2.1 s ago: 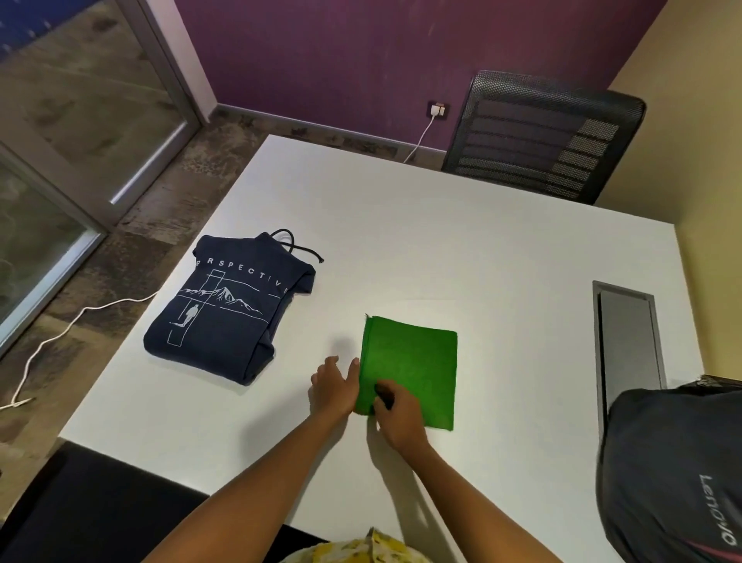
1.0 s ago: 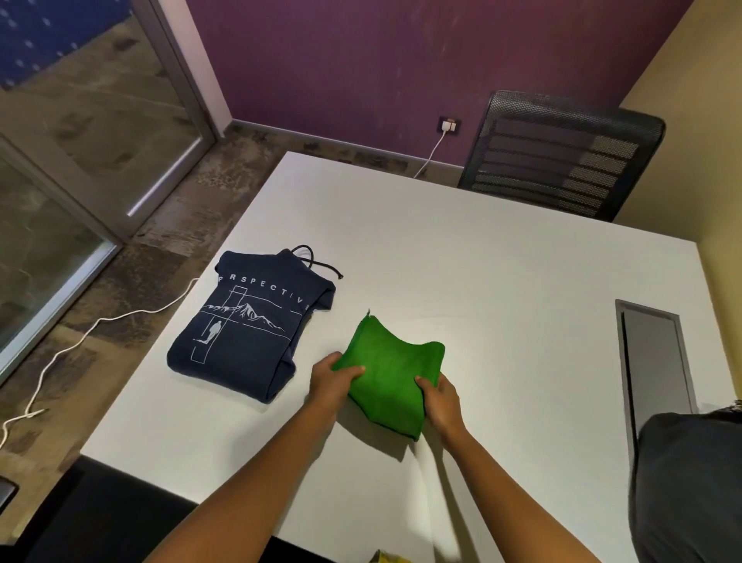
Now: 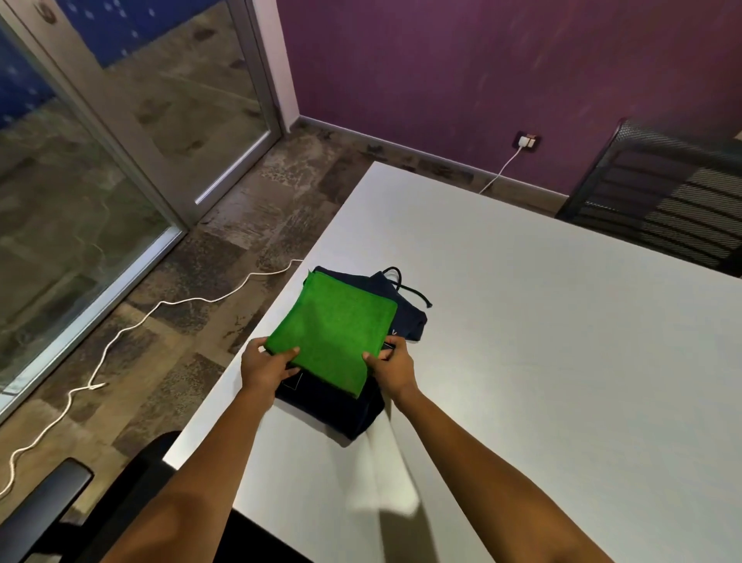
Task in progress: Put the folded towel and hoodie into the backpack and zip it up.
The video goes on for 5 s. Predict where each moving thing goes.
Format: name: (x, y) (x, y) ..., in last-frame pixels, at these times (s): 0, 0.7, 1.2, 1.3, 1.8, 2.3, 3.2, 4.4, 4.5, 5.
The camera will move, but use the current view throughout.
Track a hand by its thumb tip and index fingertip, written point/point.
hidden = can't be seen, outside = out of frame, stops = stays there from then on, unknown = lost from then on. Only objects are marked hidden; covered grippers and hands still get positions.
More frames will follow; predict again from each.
black Lenovo backpack: outside outside outside outside outside outside (682, 437) (505, 345) (502, 345) (495, 354)
left hand: (298, 353)/(276, 343) (403, 340)/(392, 323) (678, 448)/(684, 433) outside outside outside outside (542, 377)/(568, 365) (542, 378)/(572, 365) (513, 384)/(559, 348)
right hand: (365, 358)/(383, 346) (475, 384)/(471, 375) outside outside unknown

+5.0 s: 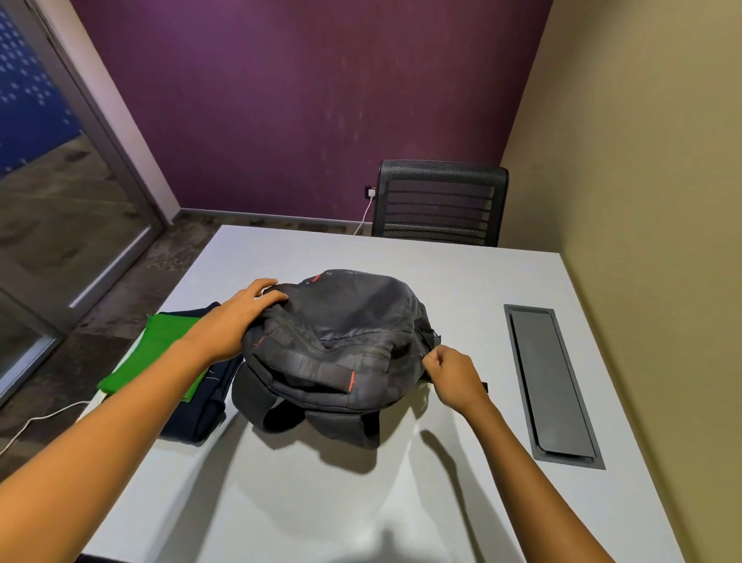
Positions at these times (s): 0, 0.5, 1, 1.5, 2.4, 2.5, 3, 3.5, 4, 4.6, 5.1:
black Lenovo backpack: (334, 346) (333, 359) (335, 368) (334, 373) (357, 394) (353, 394) (356, 402) (362, 405) (363, 412) (364, 415) (355, 380)
left hand: (266, 332)/(285, 297) (239, 306)/(240, 281) (372, 367)/(377, 367) (352, 372)/(351, 378) (269, 406)/(270, 405) (264, 409)/(264, 408) (271, 388)/(269, 392) (282, 373)/(280, 379) (312, 420)/(295, 375) (312, 427)/(325, 407) (296, 377)/(317, 359)
right hand: (428, 358)/(434, 372) (388, 358)/(395, 386) (384, 360)/(392, 386) (385, 371)/(378, 377) (288, 426)/(307, 412) (288, 419)/(304, 416) (307, 405)/(323, 408) (328, 399)/(344, 403) (310, 399)/(323, 402) (374, 387)/(403, 351) (377, 347)/(398, 308)

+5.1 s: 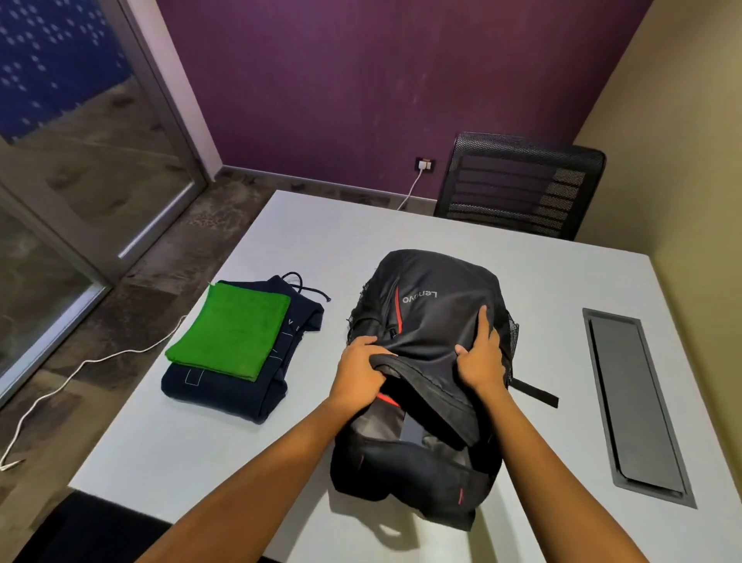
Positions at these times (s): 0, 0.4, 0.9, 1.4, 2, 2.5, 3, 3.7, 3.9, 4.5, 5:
folded green towel: (232, 330) (232, 330) (232, 330) (227, 329) (237, 318) (231, 362) (268, 372) (477, 387) (575, 437) (637, 487) (663, 511)
folded navy hoodie: (240, 349) (240, 349) (240, 349) (235, 345) (230, 341) (193, 333) (205, 341) (439, 311) (536, 352) (617, 494) (634, 507)
black Lenovo backpack: (425, 377) (423, 359) (423, 359) (423, 359) (423, 359) (423, 359) (423, 359) (423, 359) (423, 359) (419, 372) (423, 373)
left hand: (372, 371)/(393, 355) (351, 400)/(361, 365) (207, 338)/(154, 371) (212, 346)/(229, 361) (206, 334)/(187, 336) (203, 338)/(212, 299) (221, 358)/(238, 342) (392, 425)/(388, 389) (436, 510)/(446, 431) (432, 467)/(425, 439) (435, 468)/(426, 431)
right hand: (457, 348)/(484, 308) (422, 309)/(439, 288) (277, 326)/(275, 304) (259, 352)/(251, 332) (246, 366)/(240, 334) (232, 327)/(240, 267) (239, 342)/(241, 312) (484, 318)/(460, 300) (585, 368)/(569, 345) (661, 470)/(670, 449) (700, 500)/(670, 460)

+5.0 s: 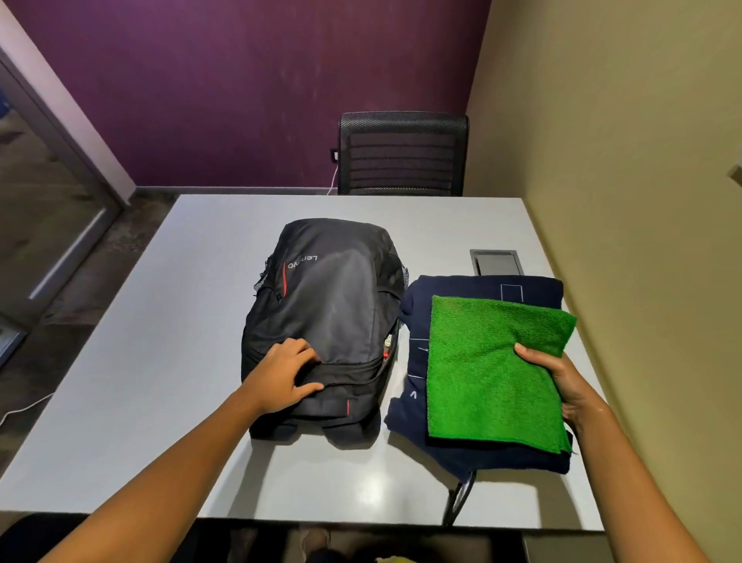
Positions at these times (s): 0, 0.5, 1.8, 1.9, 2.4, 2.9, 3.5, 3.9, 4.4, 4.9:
folded green towel: (496, 371) (478, 409) (349, 350) (351, 341) (344, 345) (335, 347) (357, 337) (364, 324) (360, 317) (361, 313)
folded navy hoodie: (481, 377) (460, 404) (340, 400) (335, 397) (322, 392) (315, 386) (341, 377) (345, 360) (343, 340) (342, 330)
black Lenovo backpack: (327, 325) (327, 324) (340, 320) (339, 315) (341, 321) (341, 324) (346, 320) (349, 300) stops
left hand: (327, 390)/(321, 365) (318, 326)/(315, 334) (354, 265)/(352, 278) (344, 251)/(344, 264) (345, 227)/(349, 235) (341, 225)/(337, 230) (327, 282)/(347, 257) (350, 261)/(364, 247) (354, 278)/(368, 237) (348, 259)/(351, 257)
right hand: (512, 352)/(504, 335) (490, 390)/(475, 367) (370, 322)/(375, 325) (363, 322)/(375, 329) (321, 330)/(339, 307) (333, 289)/(349, 297) (330, 311)/(346, 289) (326, 337)/(346, 307) (327, 331)/(350, 303) (331, 319)/(353, 295)

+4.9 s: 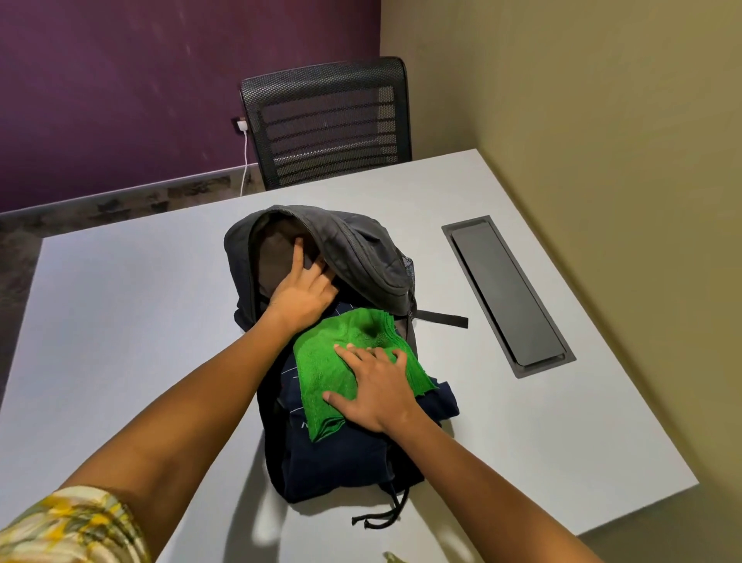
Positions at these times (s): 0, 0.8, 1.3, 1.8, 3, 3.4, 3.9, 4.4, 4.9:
folded green towel: (357, 366) (359, 334) (387, 314) hidden (420, 327) (399, 330) hidden hidden hidden
folded navy hoodie: (351, 418) (360, 395) (377, 369) hidden (360, 378) (359, 382) (376, 393) stops
black Lenovo backpack: (325, 323) (333, 301) (332, 305) hidden (338, 320) (346, 327) (343, 333) stops
left hand: (318, 296)/(319, 288) (332, 259)/(317, 267) (340, 272)/(320, 282) unknown
right hand: (324, 391)/(338, 342) (284, 358)/(338, 303) (334, 321)/(346, 306) unknown

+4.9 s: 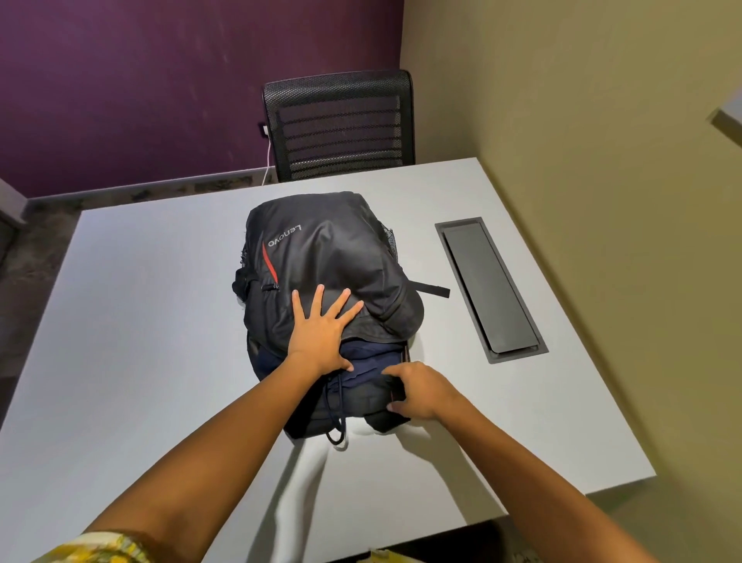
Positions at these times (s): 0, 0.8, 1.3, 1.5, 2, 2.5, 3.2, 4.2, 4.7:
folded navy hoodie: (362, 360) (362, 360) (362, 360) (323, 398) (329, 396) (296, 388) stops
black Lenovo backpack: (328, 304) (329, 312) (330, 327) (326, 331) (327, 331) (317, 330) (322, 324) (325, 319) (327, 320)
left hand: (358, 366)/(357, 296) (359, 439)/(373, 406) (344, 467)/(343, 450) (328, 499)/(333, 468) (288, 512)/(293, 462) (278, 441)/(277, 434) (242, 394)/(228, 401) (240, 324)/(244, 318) (231, 325)/(231, 335)
right hand: (392, 409)/(388, 389) (386, 430)/(377, 416) (371, 420)/(355, 416) (328, 426)/(293, 416) (343, 428)/(334, 415) (311, 443)/(300, 443) (269, 398)/(250, 367) (237, 299)/(232, 285) (246, 304)/(239, 300)

